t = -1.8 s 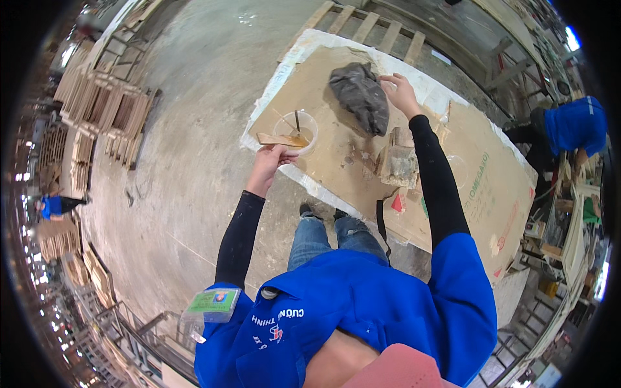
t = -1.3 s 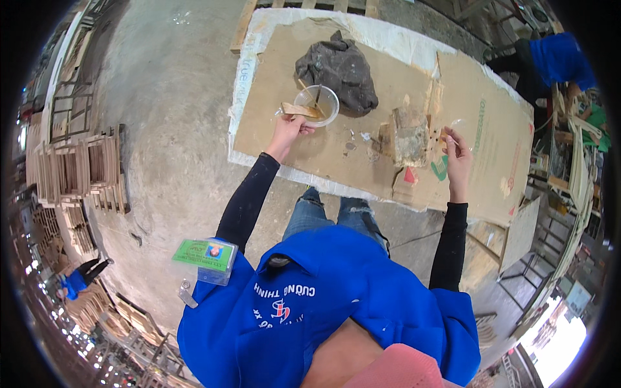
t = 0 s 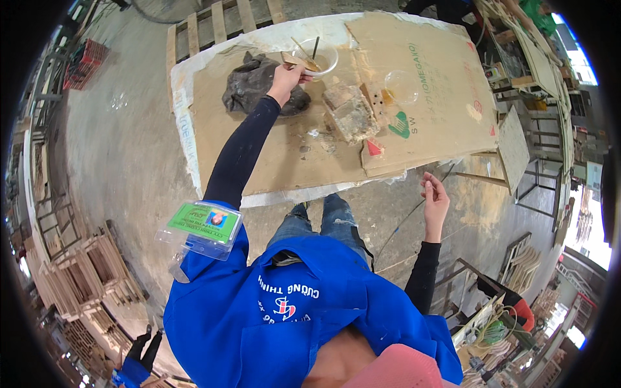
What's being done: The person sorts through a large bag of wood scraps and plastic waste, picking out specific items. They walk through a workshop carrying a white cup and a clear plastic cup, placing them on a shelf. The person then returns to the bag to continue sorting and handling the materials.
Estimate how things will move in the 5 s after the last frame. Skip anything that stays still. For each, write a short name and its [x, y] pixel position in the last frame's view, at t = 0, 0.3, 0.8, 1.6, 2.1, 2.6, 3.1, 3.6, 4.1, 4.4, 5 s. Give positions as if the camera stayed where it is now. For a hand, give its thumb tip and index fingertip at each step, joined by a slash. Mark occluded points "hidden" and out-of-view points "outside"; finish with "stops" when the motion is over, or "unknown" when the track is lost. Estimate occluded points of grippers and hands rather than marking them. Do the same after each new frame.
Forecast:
dark gray rag: [256, 87] [256, 87] [260, 87] [243, 98] [232, 124] [262, 126] [270, 139] stops
plastic glue cup with sticks and wooden spatula: [314, 59] [315, 67] [314, 72] stops
clear plastic cup with amber residue: [399, 90] [399, 90] [399, 90] [400, 93] [414, 123] [429, 168] [422, 237] [377, 250] [362, 245] [365, 251] [413, 295]
white plastic cup: hidden hidden hidden hidden hidden hidden hidden [283, 167] [275, 164] [290, 171] [366, 236]
left hand: [301, 68]/[304, 69] [306, 74]/[307, 75] [288, 101]/[269, 73] [233, 107]/[233, 112] [208, 130]/[217, 129] [260, 136]/[248, 126] [303, 217]/[301, 208] [283, 186]/[282, 189] [274, 168]/[275, 168] [286, 178]/[288, 177] [354, 234]/[354, 237]
right hand: [427, 185]/[426, 177] [426, 185]/[425, 177] [409, 109]/[400, 112] [405, 104]/[396, 103] [418, 134]/[410, 130] [428, 181]/[427, 173] [417, 245]/[420, 239] [374, 260]/[377, 258] [360, 256]/[363, 254] [362, 263]/[365, 260] [400, 302]/[401, 299]

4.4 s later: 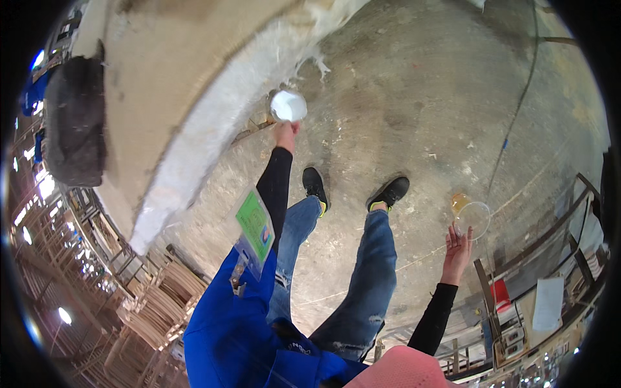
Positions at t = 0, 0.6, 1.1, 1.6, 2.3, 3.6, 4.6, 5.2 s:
clear plastic cup with amber residue: [470, 216] [547, 303] [586, 285] hidden hidden hidden hidden hidden
white plastic cup: [288, 107] [469, 226] hidden hidden hidden hidden hidden hidden
left hand: [292, 120]/[295, 118] [432, 222]/[434, 227] [592, 110]/[586, 118] unknown
right hand: [466, 237]/[471, 227] [527, 318]/[529, 304] [577, 288]/[574, 280] unknown

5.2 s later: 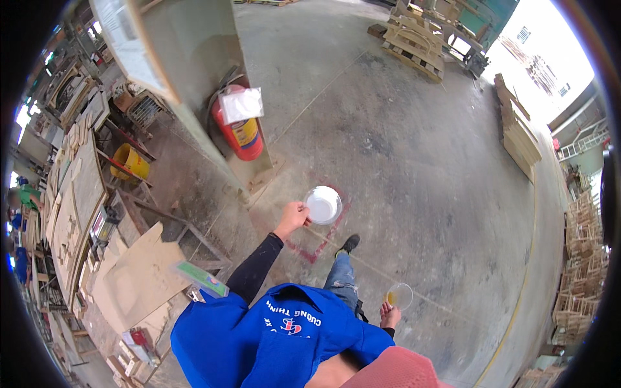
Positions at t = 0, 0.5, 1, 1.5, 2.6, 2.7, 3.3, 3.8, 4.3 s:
clear plastic cup with amber residue: [399, 297] [419, 133] [401, 96] [353, 43] [284, 4] outside outside outside outside
white plastic cup: [322, 205] [316, 102] [305, 51] [277, 26] [232, 8] [230, 7] outside outside outside
left hand: [307, 208]/[308, 213] [308, 108]/[311, 111] [299, 54]/[302, 56] [274, 27]/[277, 29] [231, 8]/[233, 9] [229, 7]/[231, 8] outside outside outside
right hand: [396, 303]/[396, 299] [422, 140]/[422, 140] [398, 97]/[396, 99] [350, 44]/[349, 44] [285, 4]/[284, 6] outside/[277, 0] outside outside outside

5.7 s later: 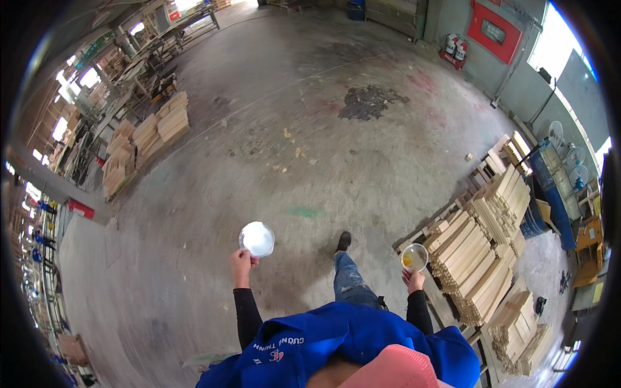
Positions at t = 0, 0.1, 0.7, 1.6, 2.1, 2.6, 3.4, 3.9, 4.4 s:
clear plastic cup with amber residue: [413, 257] [412, 229] [391, 110] [371, 39] [368, 28] [363, 17] [368, 4] [377, 0] [382, 5]
white plastic cup: [256, 240] [260, 200] [280, 99] [304, 22] [314, 5] [314, 6] outside outside outside
left hand: [248, 250]/[253, 253] [252, 210]/[257, 213] [273, 104]/[276, 108] [299, 24]/[300, 26] [309, 7]/[310, 9] [311, 6]/[311, 8] outside outside outside
right hand: [414, 268]/[412, 265] [413, 239]/[410, 237] [393, 113]/[392, 116] [373, 38]/[373, 42] [368, 28]/[367, 31] [364, 17]/[363, 19] [369, 4]/[369, 6] outside/[377, 1] [381, 4]/[381, 6]

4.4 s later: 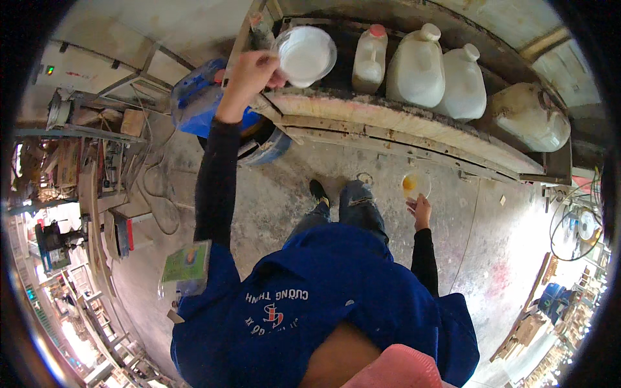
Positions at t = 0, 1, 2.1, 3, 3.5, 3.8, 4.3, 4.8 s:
clear plastic cup with amber residue: [415, 185] [422, 189] [300, 150] [159, 290] [136, 303] [124, 305] [113, 299] [92, 287]
white plastic cup: [304, 56] [336, 53] [311, 59] hidden hidden hidden hidden hidden
left hand: [277, 59]/[282, 65] [332, 65]/[333, 67] [240, 186]/[243, 180] [216, 348]/[220, 346] [223, 330]/[230, 331] [181, 343]/[185, 343] [143, 342]/[144, 342] [135, 334]/[137, 334]
right hand: [420, 195]/[416, 193] [428, 197]/[426, 195] [322, 141]/[323, 141] [156, 284]/[156, 280] [132, 299]/[132, 298] [121, 302]/[122, 300] [111, 297]/[112, 296] [91, 288]/[92, 286]

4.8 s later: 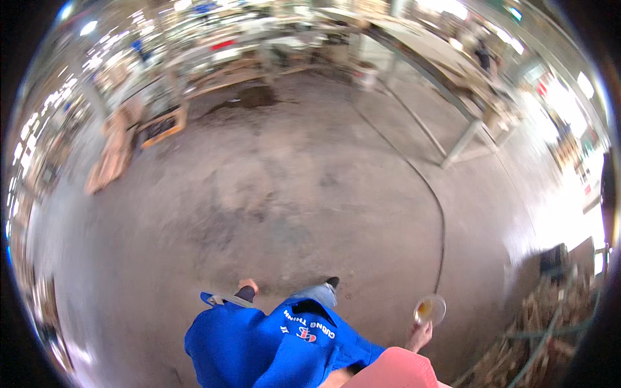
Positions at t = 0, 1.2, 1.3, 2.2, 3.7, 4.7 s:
clear plastic cup with amber residue: [429, 310] [527, 225] [531, 218] [493, 131] [510, 122] [543, 133]
left hand: [253, 286]/[252, 284] [457, 184]/[456, 184] [474, 172]/[473, 173] [488, 205]/[487, 210] [488, 204]/[486, 206] [498, 161]/[496, 163]
right hand: [429, 316]/[429, 311] [528, 229]/[527, 230] [532, 220]/[531, 221] [498, 133]/[495, 136] [515, 122]/[511, 123] [548, 135]/[546, 136]

